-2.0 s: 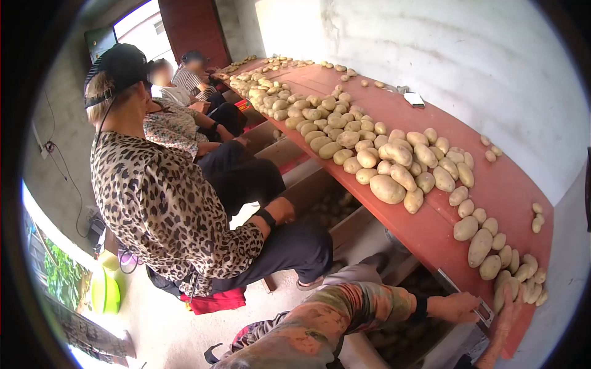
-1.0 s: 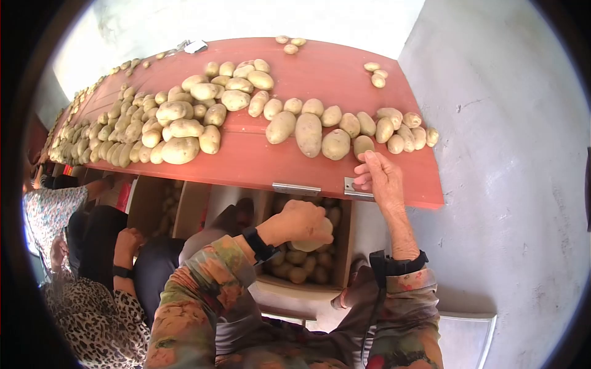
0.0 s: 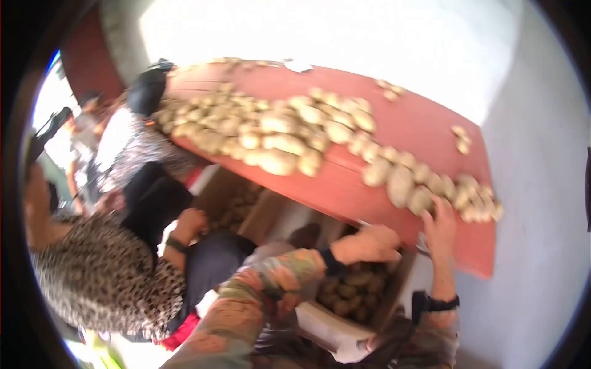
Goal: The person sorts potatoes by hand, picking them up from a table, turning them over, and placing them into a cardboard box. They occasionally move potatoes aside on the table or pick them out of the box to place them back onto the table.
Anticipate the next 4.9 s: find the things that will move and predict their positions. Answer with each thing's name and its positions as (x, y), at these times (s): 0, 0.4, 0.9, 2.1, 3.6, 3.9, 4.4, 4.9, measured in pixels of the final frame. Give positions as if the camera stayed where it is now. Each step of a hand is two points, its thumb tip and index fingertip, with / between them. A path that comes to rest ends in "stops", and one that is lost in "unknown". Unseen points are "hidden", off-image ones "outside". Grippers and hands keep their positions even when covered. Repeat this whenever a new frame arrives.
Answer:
plump round potato: (420, 200) (418, 199) (415, 195) (410, 196) (405, 208) (412, 210) (407, 214) (378, 220)
left hand: (397, 257)/(391, 249) (390, 254)/(386, 249) (384, 253)/(379, 248) (376, 251)/(373, 247) (381, 256)/(376, 251) (390, 248)/(385, 244) (394, 248)/(393, 240) (386, 192)/(392, 202)
right hand: (427, 212)/(435, 195) (413, 218)/(420, 191) (407, 216)/(412, 189) (406, 211)/(414, 191) (394, 222)/(404, 196) (404, 220)/(411, 198) (398, 224)/(408, 200) (390, 212)/(397, 192)

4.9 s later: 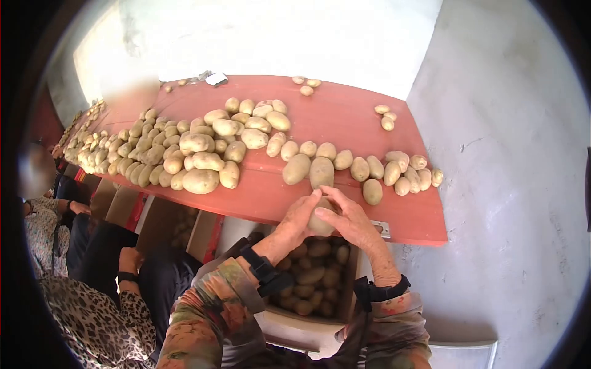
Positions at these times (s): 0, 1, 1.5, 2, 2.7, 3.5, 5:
large long potato: (321, 173) (321, 173) (321, 173) (321, 173) (335, 181) (332, 189) hidden
left hand: (316, 191)/(327, 198) (329, 252)/(320, 248) (327, 248)/(322, 246) (324, 246)/(316, 244) (324, 243)/(318, 241) (323, 226)/(321, 221) (317, 246)/(309, 242)
right hand: (323, 209)/(327, 187) (336, 198)/(341, 187) (319, 199)/(323, 180) (312, 200)/(312, 183) (328, 197)/(338, 167) (327, 201)/(331, 172) (351, 205)/(348, 201)

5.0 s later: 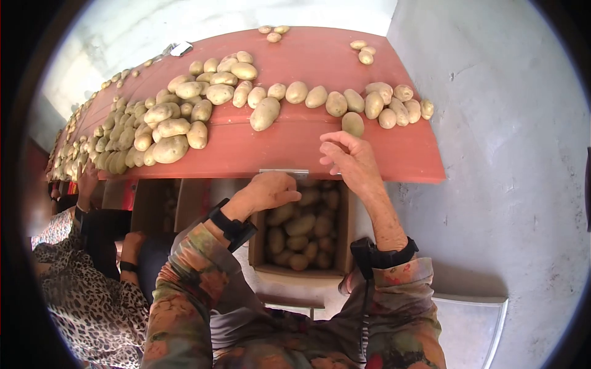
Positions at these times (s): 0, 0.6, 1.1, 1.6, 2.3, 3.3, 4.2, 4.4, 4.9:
large oval potato: (265, 113) (265, 113) (265, 113) (265, 113) (265, 113) (265, 113) (269, 117) (268, 146) (275, 215)
left hand: (298, 197)/(290, 194) (310, 201)/(306, 199) (293, 153)/(297, 158) outside unknown
right hand: (327, 143)/(324, 140) (312, 154)/(309, 149) (318, 148)/(315, 140) (300, 157)/(298, 147) (215, 326)/(231, 320) (262, 299)/(268, 294) (279, 212)/(277, 203) (308, 164)/(303, 162) (323, 168)/(317, 166)

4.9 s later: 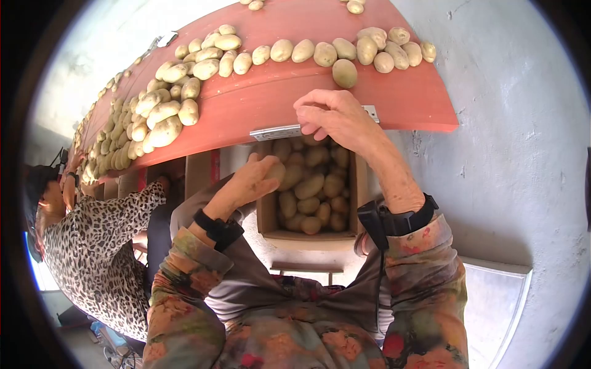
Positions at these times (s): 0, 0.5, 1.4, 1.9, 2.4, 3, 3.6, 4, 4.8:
oblong pale potato: (227, 64) (227, 64) (227, 64) (228, 66) (237, 92) (196, 110) (255, 103) (300, 120) hidden
small pale potato: (242, 64) (242, 64) (242, 64) (244, 64) (245, 84) (198, 81) (236, 77) (262, 100) (254, 119)
left hand: (275, 183)/(278, 159) (260, 123)/(264, 121) (240, 63)/(234, 45) (250, 74)/(241, 60) (247, 102)/(242, 82) (198, 85)/(202, 90) (226, 77)/(250, 70) (255, 86)/(271, 88) (243, 90)/(260, 97)
right hand: (302, 109)/(299, 111) (303, 104)/(302, 104) (274, 129)/(278, 123) (285, 143)/(287, 134) (287, 159)/(291, 149) (292, 161)/(298, 152) (269, 101)/(271, 82) (283, 110)/(289, 97) (294, 197)/(292, 184)

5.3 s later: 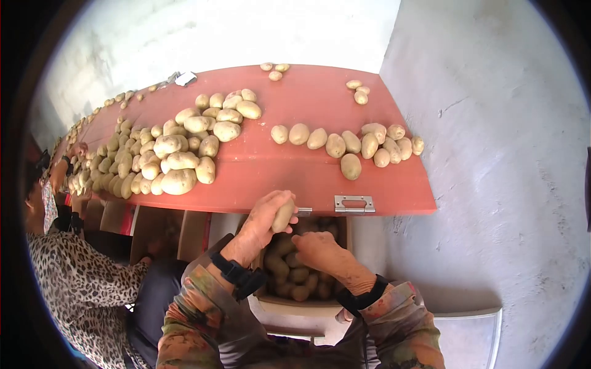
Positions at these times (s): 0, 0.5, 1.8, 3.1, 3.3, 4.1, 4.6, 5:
small pale potato: (283, 215) (307, 226) hidden hidden hidden hidden hidden hidden
brownish oval potato: (350, 166) (350, 166) (350, 166) (337, 166) (318, 182) hidden hidden hidden
left hand: (287, 191)/(293, 198) (308, 205)/(311, 203) (304, 197)/(308, 195) (295, 193)/(304, 195) (297, 192)/(305, 196) (292, 187)/(300, 190) (286, 181)/(296, 184) (279, 180)/(290, 184)
right hand: (302, 253)/(300, 245) (307, 228)/(313, 198) (333, 200)/(337, 187) (340, 167)/(338, 154) (333, 167)/(315, 167) (322, 245)/(317, 240) (314, 256)/(313, 245) (311, 261)/(309, 248)

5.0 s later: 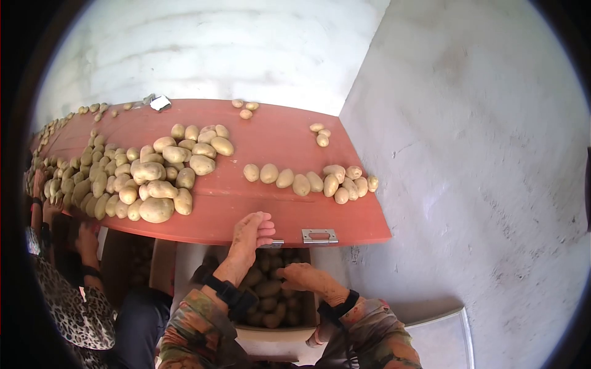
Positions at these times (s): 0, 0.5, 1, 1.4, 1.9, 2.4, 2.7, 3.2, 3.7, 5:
speckled oval potato: (301, 184) (301, 184) (301, 184) (301, 184) (301, 184) (301, 184) (301, 184) (300, 184) (299, 194) (290, 243)
left hand: (260, 213)/(267, 217) (253, 211)/(261, 215) (256, 213)/(265, 217) (257, 216)/(265, 219) (259, 217)/(267, 221) (260, 214)/(269, 219) (264, 216)/(271, 220) (272, 219)/(279, 223) stops
right hand: (286, 286)/(282, 275) (278, 280)/(272, 267) (278, 253)/(272, 240) (285, 237)/(295, 218) (285, 237)/(293, 219) (292, 217)/(298, 200) (295, 197)/(304, 175) (294, 192)/(308, 175) (295, 206)/(304, 193) (301, 253)/(289, 231)

